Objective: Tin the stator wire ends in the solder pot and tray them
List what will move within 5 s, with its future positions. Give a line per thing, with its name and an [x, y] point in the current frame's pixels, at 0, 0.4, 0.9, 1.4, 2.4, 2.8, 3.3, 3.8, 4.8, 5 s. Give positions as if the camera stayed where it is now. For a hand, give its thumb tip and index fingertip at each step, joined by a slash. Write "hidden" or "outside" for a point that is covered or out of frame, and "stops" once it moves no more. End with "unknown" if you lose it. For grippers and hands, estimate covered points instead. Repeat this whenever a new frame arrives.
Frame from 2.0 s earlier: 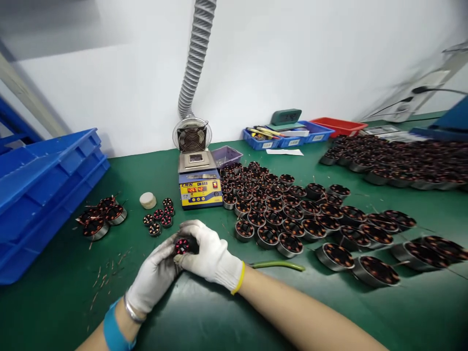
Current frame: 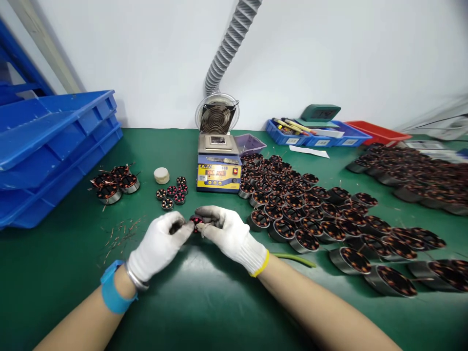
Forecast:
small copper-wound stator: [197, 223] [198, 213] [198, 213] [195, 218] [224, 124] [220, 133] [220, 129] [175, 192] [206, 145] [187, 194]
left hand: [185, 221]/[180, 228] [195, 231]/[195, 218] [192, 229]/[188, 222] [177, 216]/[173, 225] [201, 234]/[204, 233] [202, 233]/[206, 230] [202, 233]/[206, 229] [185, 211]/[175, 191] [195, 215]/[191, 201] [191, 210]/[190, 204]
right hand: [196, 224]/[194, 212] [201, 213]/[197, 206] [201, 213]/[197, 203] [199, 221]/[197, 208] [222, 128]/[223, 121] [219, 136]/[220, 130] [217, 131]/[219, 125] [174, 191]/[180, 172] [207, 148]/[205, 146] [188, 194]/[184, 186]

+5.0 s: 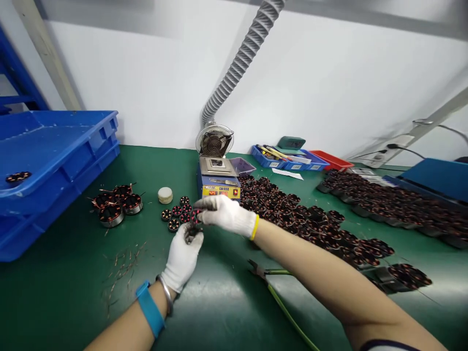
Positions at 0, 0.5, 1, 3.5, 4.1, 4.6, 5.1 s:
small copper-wound stator: [197, 215] [204, 213] [229, 156] outside hidden hidden hidden
small copper-wound stator: [173, 225] [173, 225] [173, 225] [173, 225] [178, 227] [190, 234] [202, 242]
left hand: [202, 232]/[198, 225] [186, 223]/[186, 230] [207, 237]/[207, 236] [32, 148]/[43, 154] [194, 229]/[188, 232] unknown
right hand: [199, 216]/[192, 207] [206, 216]/[201, 204] [224, 158]/[227, 153] [201, 253]/[194, 237] [204, 250]/[201, 222] [204, 254]/[200, 237] [205, 252]/[201, 234]

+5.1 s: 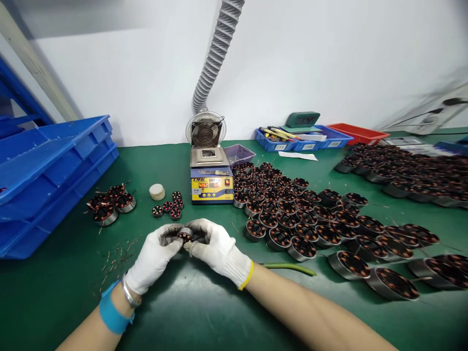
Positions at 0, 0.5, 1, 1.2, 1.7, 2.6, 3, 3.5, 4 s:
small copper-wound stator: [184, 236] [176, 228] [186, 238] [187, 235] [186, 237] [188, 231] [191, 227] [213, 133] [208, 144]
left hand: [186, 237]/[182, 226] [179, 229]/[172, 221] [182, 244]/[183, 220] [183, 241]/[185, 236] [176, 235]/[173, 242] [171, 230]/[168, 239] [170, 234]/[168, 240] [196, 248]/[199, 244] [196, 247]/[199, 244]
right hand: [185, 246]/[185, 229] [187, 245]/[185, 232] [191, 243]/[184, 229] [192, 241]/[187, 227] [186, 240]/[184, 230] [188, 235]/[188, 225] [191, 231]/[191, 221] [212, 140]/[212, 132] [211, 148]/[209, 143]

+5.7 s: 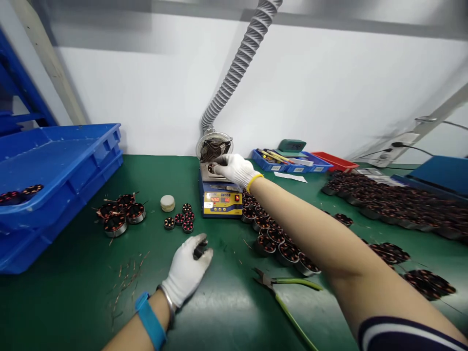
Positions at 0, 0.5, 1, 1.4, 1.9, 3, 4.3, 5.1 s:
small copper-wound stator: [213, 169] [197, 229] [218, 182] [228, 159] [225, 164] [213, 203] [232, 163] [223, 178]
left hand: [208, 249]/[205, 237] [191, 235]/[191, 224] [203, 244]/[202, 237] [204, 246]/[201, 237] [204, 248]/[204, 239] [197, 234]/[196, 230] [202, 242]/[202, 236] [200, 237]/[201, 234]
right hand: [213, 168]/[213, 166] [196, 229]/[188, 224] [218, 182]/[214, 180] [224, 160]/[225, 159] [220, 164]/[224, 161] [213, 199]/[212, 204] [229, 163]/[230, 161] [224, 174]/[222, 180]

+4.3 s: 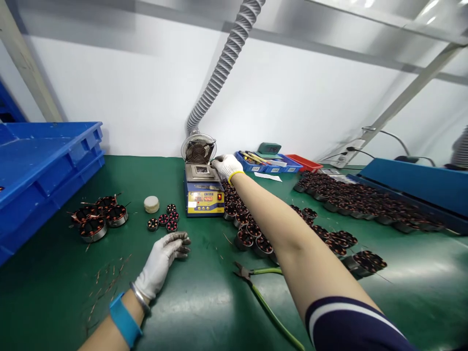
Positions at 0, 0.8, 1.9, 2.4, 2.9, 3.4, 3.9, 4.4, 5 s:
small copper-wound stator: [215, 164] [206, 178] outside hidden hidden hidden hidden hidden hidden
small copper-wound stator: [153, 224] [153, 224] [153, 224] [153, 224] [172, 228] [177, 238] [175, 238] [181, 242] [184, 239]
left hand: [184, 240]/[185, 235] [182, 235]/[184, 233] outside [143, 223]/[135, 206] [169, 230]/[170, 220] [186, 244]/[176, 228] [176, 245]/[171, 221] [179, 248]/[180, 237] [178, 244]/[172, 253]
right hand: [212, 163]/[213, 162] [206, 174]/[205, 180] unknown

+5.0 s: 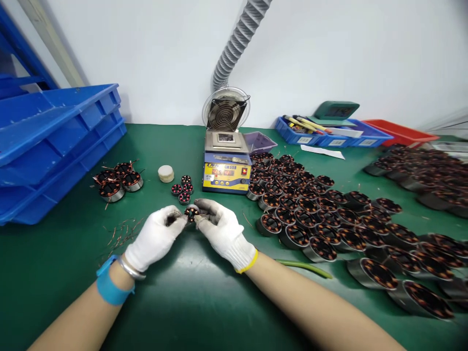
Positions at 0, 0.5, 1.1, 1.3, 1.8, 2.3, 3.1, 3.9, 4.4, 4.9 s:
small copper-wound stator: [192, 213] [193, 210] [205, 192] [239, 135] [236, 123] [235, 125] [180, 191] [230, 124] [226, 129] [245, 121]
left hand: [184, 217]/[178, 225] [184, 218]/[175, 232] [185, 216]/[185, 216] [201, 227]/[199, 213] [200, 225]/[200, 210] [200, 225]/[200, 210] [186, 207]/[187, 192] [198, 217]/[194, 200] stops
right hand: [195, 220]/[193, 203] [196, 218]/[194, 203] [209, 196]/[209, 181] [238, 140]/[240, 129] [234, 130]/[235, 122] [233, 131]/[233, 123] [182, 198]/[184, 177] [231, 131]/[228, 121] [233, 131]/[228, 130] [239, 124]/[242, 118]

